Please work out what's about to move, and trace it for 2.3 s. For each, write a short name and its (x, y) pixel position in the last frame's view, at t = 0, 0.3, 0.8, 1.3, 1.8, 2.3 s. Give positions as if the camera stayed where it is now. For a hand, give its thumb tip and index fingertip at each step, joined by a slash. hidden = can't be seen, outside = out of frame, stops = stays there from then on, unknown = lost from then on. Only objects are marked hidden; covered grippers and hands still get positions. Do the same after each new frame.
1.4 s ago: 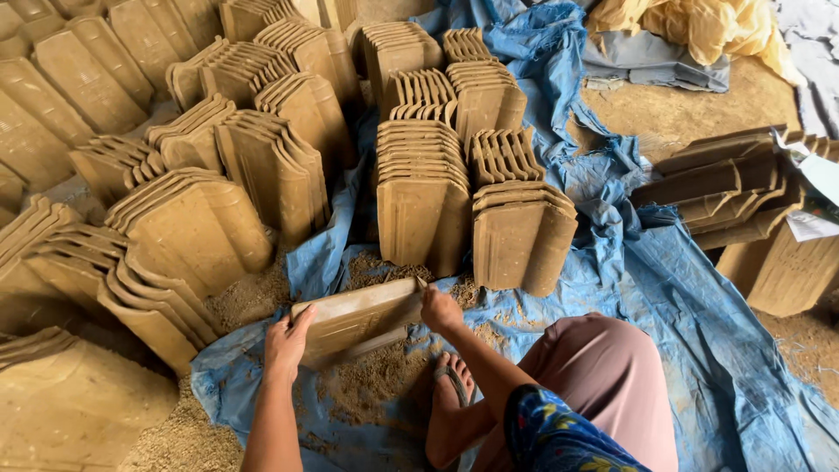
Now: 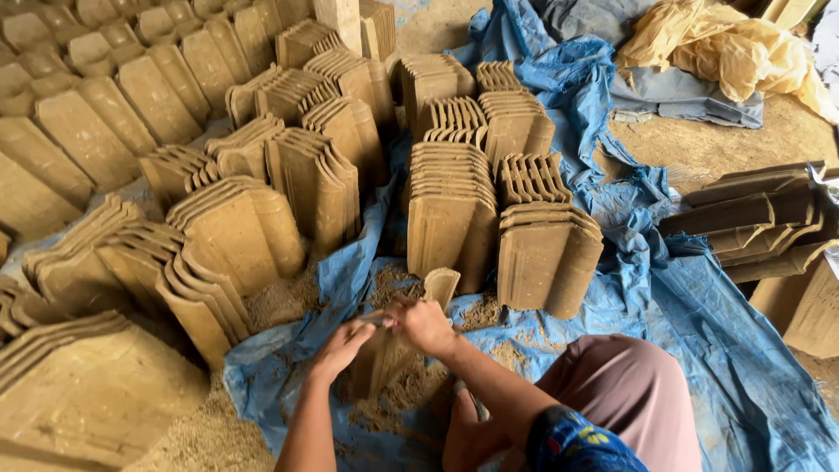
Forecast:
tan clay roof tile: (397, 334) (397, 334) (408, 331) (417, 329) (423, 319) (425, 312)
small trimming knife: (376, 319) (419, 292) (448, 291) (450, 275) stops
left hand: (379, 318)/(383, 323) (397, 331)/(379, 332) (405, 324)/(397, 311) (410, 324)/(400, 308) (419, 326)/(410, 313) (420, 321)/(409, 309)
right hand: (393, 327)/(390, 316) (414, 306)/(426, 300) (452, 305)/(449, 305) (459, 283)/(453, 280) (464, 277)/(465, 283) (452, 279)/(452, 277)

